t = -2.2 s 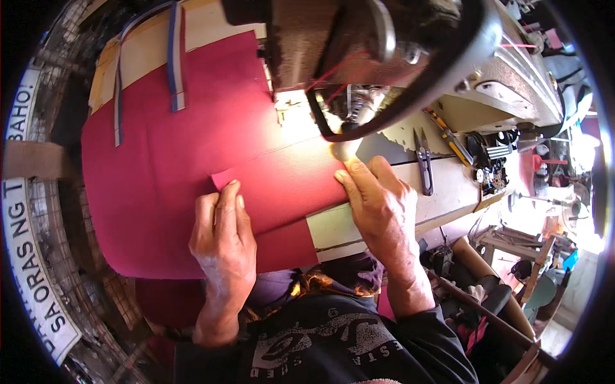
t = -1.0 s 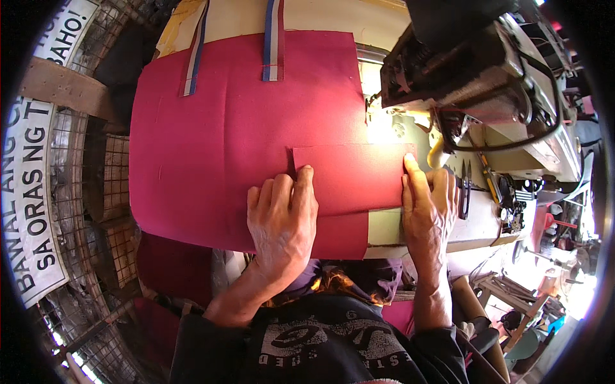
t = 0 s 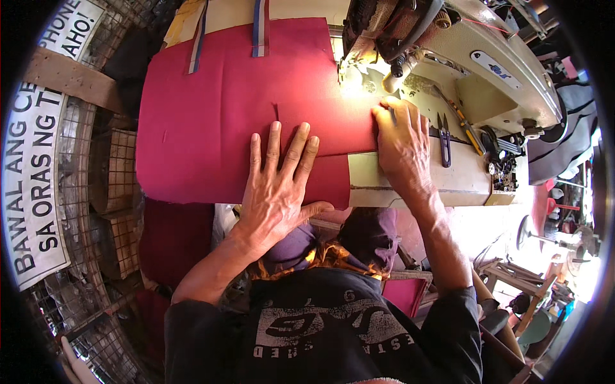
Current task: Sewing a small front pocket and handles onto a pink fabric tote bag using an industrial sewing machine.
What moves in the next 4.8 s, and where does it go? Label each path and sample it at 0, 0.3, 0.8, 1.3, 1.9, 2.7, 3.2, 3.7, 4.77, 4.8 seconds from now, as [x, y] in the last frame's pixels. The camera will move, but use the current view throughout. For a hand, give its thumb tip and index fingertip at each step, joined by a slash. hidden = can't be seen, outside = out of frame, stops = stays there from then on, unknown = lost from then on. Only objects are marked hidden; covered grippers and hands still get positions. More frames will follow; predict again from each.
small pink fabric pocket piece: [332, 128] [332, 122] [332, 121] [347, 126] [366, 175] [290, 132] [288, 134] [293, 135] [287, 124] [289, 122]
left hand: [331, 210]/[313, 138] [324, 209]/[312, 136] [309, 208]/[294, 138] [308, 211]/[302, 140] [333, 213]/[355, 162] [175, 92]/[180, 66] [233, 187]/[239, 168] [246, 185]/[243, 178] [242, 180]/[214, 166] [243, 180]/[215, 166]
right hand: [383, 128]/[381, 110] [317, 204]/[326, 150] [319, 202]/[349, 143] [373, 172]/[388, 139] [390, 208]/[387, 195] [273, 223]/[248, 196] [265, 191]/[256, 175] [281, 194]/[273, 180] [278, 202]/[251, 180] [278, 203]/[251, 181]

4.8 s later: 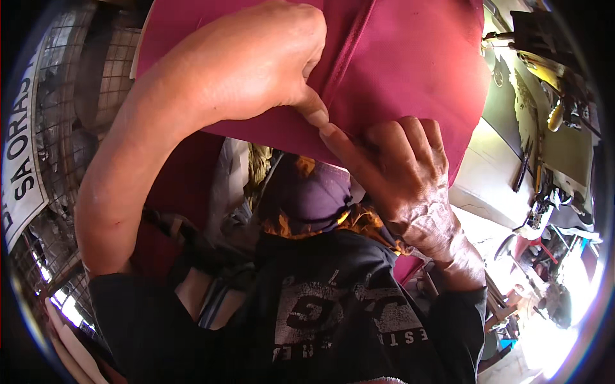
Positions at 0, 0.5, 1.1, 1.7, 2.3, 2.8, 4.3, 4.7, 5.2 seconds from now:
small pink fabric pocket piece: [409, 67] [413, 75] [415, 85] [408, 88] [415, 86] [412, 85] [411, 71] stops
left hand: [306, 116]/[269, 87] [314, 167]/[334, 138] [346, 172]/[349, 125] [367, 189]/[364, 133] [359, 182]/[405, 145] [357, 182]/[409, 145] [358, 172]/[410, 130] [356, 168]/[407, 127] [354, 170]/[368, 122]
right hand: [354, 166]/[330, 126] [356, 167]/[340, 133] [413, 164]/[429, 142] [414, 154]/[430, 120] [432, 175]/[450, 150] [441, 170]/[459, 151] [396, 195]/[409, 145] [414, 187]/[435, 152] [386, 181]/[396, 135]

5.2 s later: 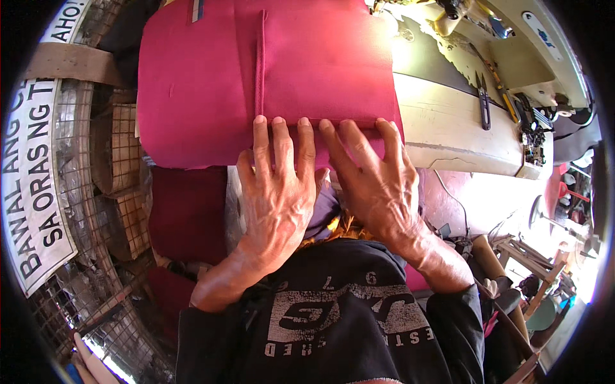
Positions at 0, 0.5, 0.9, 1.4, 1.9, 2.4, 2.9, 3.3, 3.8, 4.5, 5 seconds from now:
small pink fabric pocket piece: [329, 65] [328, 64] [326, 62] [329, 56] [240, 142] [250, 68] [252, 64] [255, 67] [249, 67] stops
left hand: [316, 169]/[304, 122] [298, 163]/[290, 122] [294, 132]/[287, 120] [293, 125]/[297, 108] [197, 79]/[186, 56] [297, 15]/[294, 9] [289, 5]/[291, 0] [286, 9]/outside [219, 41]/[203, 28] [199, 41]/[204, 26] [188, 48]/[185, 16]
right hand: [346, 168]/[331, 123] [360, 160]/[367, 121] [372, 140]/[368, 121] [357, 121]/[342, 90] [266, 118]/[268, 97] [295, 40]/[296, 23] [293, 42]/[298, 23] [295, 49]/[295, 16] [303, 44]/[298, 15] [310, 46]/[300, 16] [308, 46]/[299, 13]

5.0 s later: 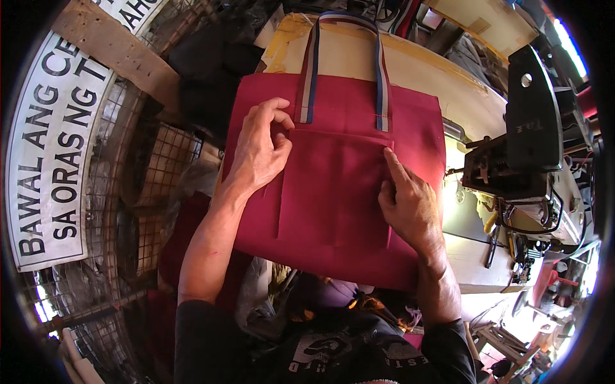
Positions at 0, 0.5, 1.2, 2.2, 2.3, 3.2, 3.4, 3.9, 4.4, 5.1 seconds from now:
left hand: [279, 135]/[289, 103] [290, 130]/[295, 126] [287, 127]/[293, 125] [286, 128]/[294, 102] [291, 127]/[294, 102] [285, 128]/[292, 109] [285, 131]/[294, 115] [288, 131]/[301, 118] [380, 142]/[391, 140] [385, 141]/[389, 136]
right hand: [387, 184]/[390, 149] [382, 186]/[385, 150] [379, 186]/[382, 150] [387, 181]/[388, 146] [387, 182]/[387, 147] [381, 183]/[384, 150] [379, 186]/[383, 154] [379, 184]/[386, 152] [376, 182]/[384, 150] [373, 185]/[383, 157]

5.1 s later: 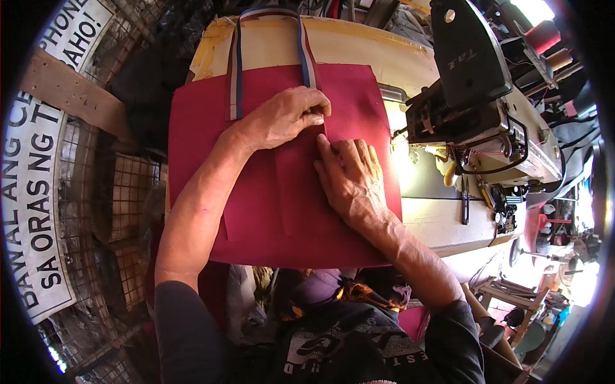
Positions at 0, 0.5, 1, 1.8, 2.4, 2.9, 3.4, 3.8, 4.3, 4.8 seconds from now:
left hand: [322, 122]/[326, 115] [326, 125]/[326, 120] [324, 119]/[322, 111] [314, 121]/[314, 115] [319, 119]/[316, 116] [295, 144]/[295, 129] [225, 130]/[224, 121] [231, 129]/[226, 118] [238, 138]/[239, 113] [283, 158]/[279, 131]
right hand: [319, 168]/[323, 137] [322, 169]/[323, 144] [331, 168]/[324, 149] [341, 174]/[326, 143] [342, 173]/[328, 139] [349, 158]/[331, 133] [353, 153]/[333, 130] [353, 152]/[334, 130] [341, 157]/[328, 133] [341, 160]/[329, 135]

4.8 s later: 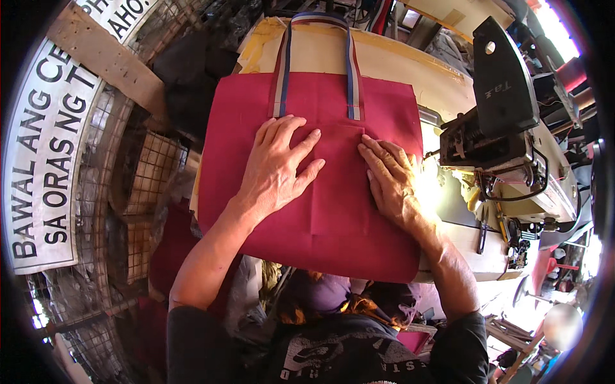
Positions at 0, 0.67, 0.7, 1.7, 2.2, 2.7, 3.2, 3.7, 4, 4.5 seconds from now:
pink tote bag panel with striped handle: [313, 171] [313, 171] [313, 171] [313, 171] [313, 171] [314, 173] [326, 196] [373, 192] stops
small pink fabric pocket piece: [313, 177] [312, 181] [312, 182] [310, 177] [311, 183] [311, 183] [320, 219] [366, 203] stops
left hand: [317, 162]/[317, 134] [315, 170]/[317, 137] [316, 170]/[317, 137] [318, 185]/[319, 139] [320, 194]/[320, 146] [343, 177]/[356, 142] [347, 225]/[360, 180] [394, 212]/[412, 175] [398, 210]/[412, 170] [400, 204]/[412, 164]
right hand: [372, 172]/[364, 146] [373, 175]/[363, 148] [373, 175]/[362, 148] [366, 184]/[360, 153] [368, 194]/[360, 158] [365, 182]/[360, 150] [370, 227]/[367, 195] [411, 217]/[416, 190] [412, 214]/[417, 186] [415, 209]/[419, 183]

